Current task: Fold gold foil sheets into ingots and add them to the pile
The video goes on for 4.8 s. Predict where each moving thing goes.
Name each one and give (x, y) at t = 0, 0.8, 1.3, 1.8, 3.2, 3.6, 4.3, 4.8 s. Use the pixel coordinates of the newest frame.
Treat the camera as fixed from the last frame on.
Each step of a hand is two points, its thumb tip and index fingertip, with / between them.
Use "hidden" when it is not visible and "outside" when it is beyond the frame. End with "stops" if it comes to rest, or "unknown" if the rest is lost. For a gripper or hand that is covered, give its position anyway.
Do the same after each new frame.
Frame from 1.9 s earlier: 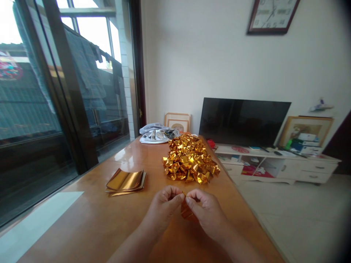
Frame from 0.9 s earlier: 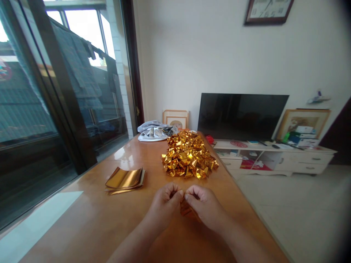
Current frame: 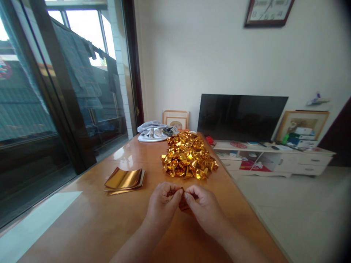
gold foil ingot: (184, 201) (183, 202) (186, 207) (185, 206) (181, 187) (181, 186) (185, 186) (185, 184)
left hand: (181, 192)/(180, 195) (182, 191)/(178, 197) (183, 190)/(182, 196) (181, 190)/(179, 194) (171, 184)/(168, 186) (173, 184)/(170, 187) (179, 190)/(178, 193) (179, 189)/(178, 188)
right hand: (186, 194)/(186, 201) (186, 195)/(186, 202) (185, 194)/(188, 202) (185, 195)/(188, 202) (193, 190)/(187, 192) (191, 190)/(187, 186) (192, 191)/(190, 188) (196, 186)/(192, 186)

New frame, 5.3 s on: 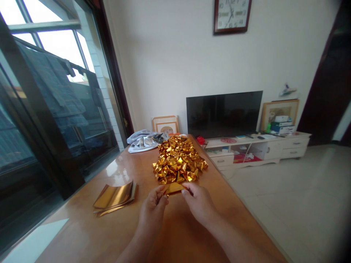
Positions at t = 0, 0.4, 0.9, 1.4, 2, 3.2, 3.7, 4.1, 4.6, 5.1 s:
gold foil ingot: (174, 188) (173, 190) (172, 191) (172, 192) (173, 192) (171, 194) (170, 197) (170, 199) (167, 201) (169, 198)
left hand: (169, 195)/(166, 187) (169, 195)/(168, 189) (168, 196)/(169, 189) (167, 196)/(170, 189) (167, 197)/(169, 191) stops
right hand: (184, 190)/(180, 188) (184, 192)/(178, 191) (183, 192)/(178, 192) (183, 194)/(177, 198) (183, 195)/(179, 196) (183, 193)/(181, 198) (182, 195)/(182, 200) (180, 196)/(180, 202) (178, 198)/(178, 208) (179, 195)/(179, 204)

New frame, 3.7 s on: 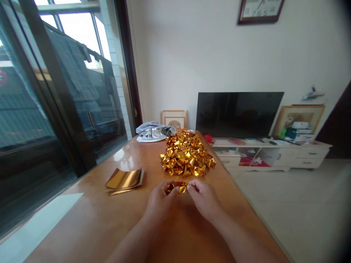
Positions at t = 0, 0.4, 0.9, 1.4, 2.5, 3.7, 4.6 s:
gold foil ingot: (178, 188) (177, 190) (174, 190) (176, 188) (184, 181) (182, 189) (186, 182)
right hand: (190, 187)/(189, 192) (188, 188)/(186, 194) (185, 189)/(184, 198) (186, 187)/(186, 195) (192, 183)/(191, 185) (190, 180)/(188, 183) (191, 182)/(191, 185)

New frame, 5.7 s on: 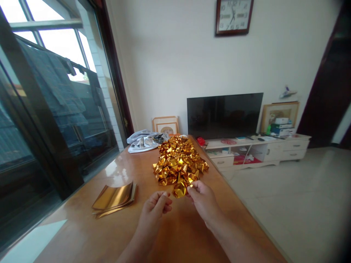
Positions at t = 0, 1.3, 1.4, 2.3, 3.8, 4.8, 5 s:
gold foil ingot: (180, 190) (175, 193) stops
left hand: (169, 194)/(171, 200) (170, 202)/(169, 208) (170, 202)/(169, 210) (167, 201)/(169, 206) (167, 200)/(173, 193) (166, 200)/(170, 194) (166, 201)/(171, 196)
right hand: (188, 187)/(188, 190) (184, 197)/(181, 190) (184, 197)/(181, 190) (184, 198)/(181, 194) (186, 198)/(181, 193) (186, 198)/(186, 201) (186, 199)/(184, 199)

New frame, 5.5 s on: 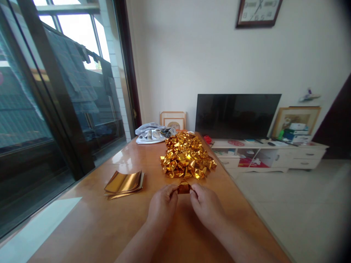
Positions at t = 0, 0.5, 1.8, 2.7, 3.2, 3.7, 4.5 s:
gold foil ingot: (184, 188) (183, 189) (189, 199) (189, 199) (181, 189) (180, 186) (183, 188)
left hand: (176, 193)/(182, 190) (175, 193)/(181, 189) (180, 197)/(179, 202) (181, 197)/(179, 202) (174, 190)/(173, 197) (176, 188)/(174, 194) (178, 191)/(180, 191)
right hand: (194, 192)/(193, 197) (193, 192)/(194, 198) (195, 190)/(195, 196) (196, 189)/(196, 195) (195, 184)/(197, 193) (189, 191)/(193, 201) (193, 190)/(195, 198)

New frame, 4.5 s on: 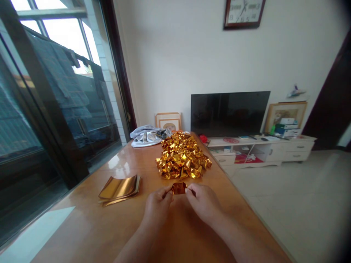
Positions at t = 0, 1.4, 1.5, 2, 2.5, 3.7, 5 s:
gold foil ingot: (179, 188) (177, 189) (176, 189) (175, 191) (175, 191) (174, 192) (170, 187)
left hand: (173, 192)/(176, 192) (180, 201)/(172, 176) (181, 200)/(171, 177) (183, 197)/(173, 180) (182, 198)/(173, 180) (182, 198)/(174, 179) (174, 190)/(174, 182)
right hand: (189, 190)/(191, 198) (188, 191)/(188, 197) (187, 192)/(186, 199) (185, 194)/(185, 202) (186, 188)/(188, 198) stops

